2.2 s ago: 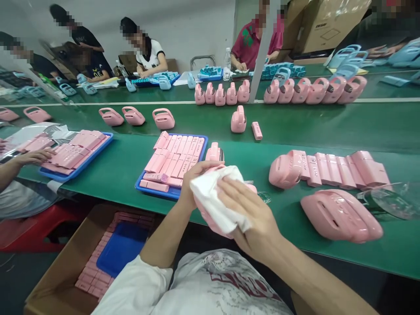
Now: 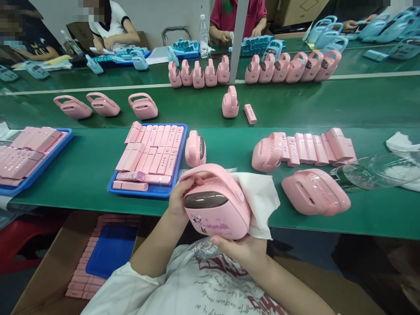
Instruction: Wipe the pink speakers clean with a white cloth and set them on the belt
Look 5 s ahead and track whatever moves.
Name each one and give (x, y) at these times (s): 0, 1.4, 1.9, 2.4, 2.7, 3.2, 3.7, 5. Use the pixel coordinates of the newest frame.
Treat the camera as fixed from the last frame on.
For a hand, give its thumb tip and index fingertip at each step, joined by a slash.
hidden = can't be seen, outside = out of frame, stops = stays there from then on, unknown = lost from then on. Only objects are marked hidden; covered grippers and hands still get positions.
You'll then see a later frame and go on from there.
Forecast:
white wiping cloth: (261, 199) (225, 231) (255, 211) (298, 184) (318, 140) (300, 127) (286, 115) (221, 122)
pink speaker with handle: (217, 206) hidden (221, 178) (213, 170) (196, 139) (196, 116) (196, 105) (198, 104)
small pink rectangular box: hidden hidden hidden hidden hidden (284, 152) (268, 128) (213, 112)
right hand: (212, 236)/(240, 187) (225, 248)/(224, 232) (231, 217)/(223, 203) (327, 185)/(282, 183) (335, 116)/(327, 107) (273, 110)/(277, 109) (257, 99)/(263, 101) (219, 100)/(213, 102)

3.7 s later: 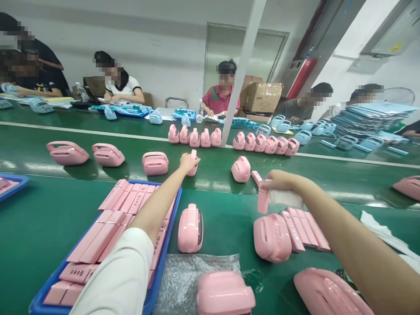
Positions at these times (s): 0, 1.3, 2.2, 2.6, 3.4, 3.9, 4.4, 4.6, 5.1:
white wiping cloth: (285, 198) (228, 203) (252, 244) (263, 238) outside outside outside outside outside
pink speaker with handle: (156, 164) (148, 202) outside (214, 304) (218, 300) (220, 305) (222, 309) (216, 312) (214, 310)
pink speaker with handle: (225, 294) (225, 294) (245, 259) (248, 258) stops
clear plastic bottle with green label: (351, 280) (351, 280) (351, 280) (351, 280) (392, 277) outside outside outside outside
small pink rectangular box: (263, 198) (208, 171) stops
left hand: (198, 159)/(195, 158) (137, 171)/(141, 163) (208, 283)/(221, 278) (210, 271)/(216, 254) (219, 307)/(210, 256) (221, 307)/(211, 260) (221, 310)/(213, 264) (213, 309)/(206, 264) outside/(205, 269)
right hand: (255, 176)/(260, 178) (227, 183)/(220, 181) (248, 248)/(243, 228) (269, 243)/(264, 245) outside unknown

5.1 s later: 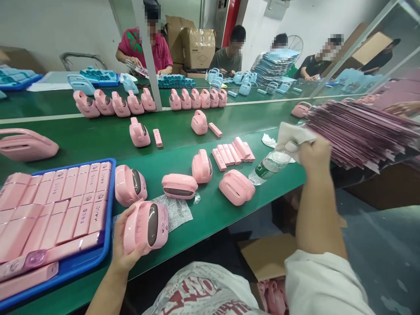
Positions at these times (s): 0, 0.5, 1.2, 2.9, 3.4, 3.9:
white wiping cloth: (293, 136) (181, 197) (136, 232) (204, 227) (144, 238) (175, 243)
pink speaker with handle: (146, 227) (141, 241) (121, 233) (145, 268) (153, 262) hidden
left hand: (146, 237)/(134, 208) (135, 263)/(132, 218) (113, 252)/(129, 212) (79, 258)/(143, 207) (129, 224)/(155, 215) unknown
right hand: (302, 137)/(296, 139) (181, 197)/(180, 202) (148, 249)/(133, 228) (210, 237)/(196, 214) (156, 260)/(135, 244) (173, 277)/(162, 259)

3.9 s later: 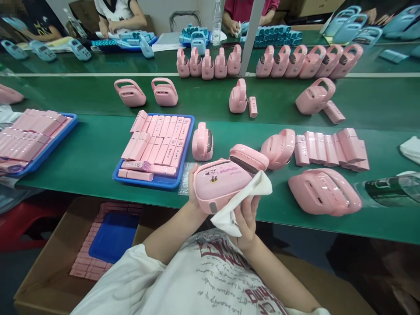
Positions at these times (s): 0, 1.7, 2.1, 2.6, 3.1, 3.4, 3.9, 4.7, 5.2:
white wiping cloth: (241, 203) hidden (340, 147) (324, 113) (231, 112) (235, 106) (230, 154) (208, 178) (219, 168)
pink speaker with handle: (165, 93) (165, 93) (178, 61) (129, 22) (173, 163) (189, 165) (207, 184) (200, 171) (204, 177)
small pink rectangular box: hidden hidden (341, 133) (294, 98) (225, 100) (235, 102) stops

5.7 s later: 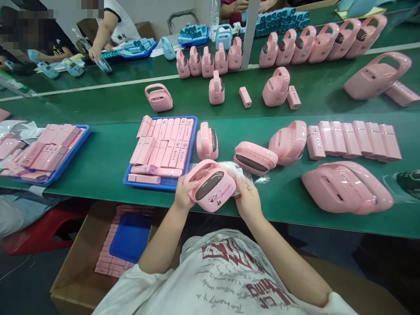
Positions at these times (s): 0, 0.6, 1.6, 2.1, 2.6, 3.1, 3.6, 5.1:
white wiping cloth: (227, 171) (233, 174) (235, 183) (236, 187) (233, 214) (260, 172) (345, 97) (234, 109)
pink speaker with handle: (211, 186) (223, 205) (229, 210) (214, 196) (226, 179) (225, 188) (216, 169) (204, 94)
pink speaker with handle: (159, 97) (159, 97) (159, 97) (159, 97) (159, 97) (159, 97) (159, 97) (180, 97)
left hand: (201, 183)/(209, 170) (219, 222)/(232, 194) (221, 239)/(238, 200) (207, 184)/(213, 180) (217, 163)/(231, 165) (227, 171)/(234, 158) (205, 164)/(200, 164) (180, 88)/(178, 85)

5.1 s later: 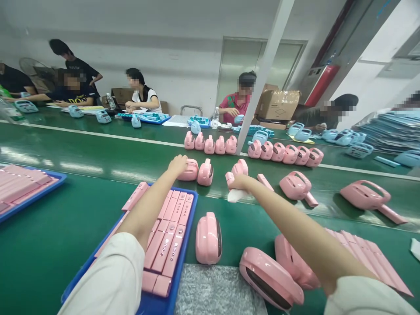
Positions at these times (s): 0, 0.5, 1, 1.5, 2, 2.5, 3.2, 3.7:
white wiping cloth: (239, 195) (220, 188) (225, 193) outside (223, 301) outside outside outside
pink speaker with handle: (188, 170) (176, 204) outside outside outside outside outside outside
small pink rectangular box: (230, 179) (220, 175) (226, 177) stops
left hand: (191, 164)/(188, 160) (168, 185)/(178, 177) outside outside outside/(214, 314) outside outside/(202, 304) outside
right hand: (230, 186)/(234, 186) (215, 180)/(218, 181) (218, 185)/(217, 178) (316, 308)/(290, 282) outside/(206, 294) outside/(207, 311) outside outside

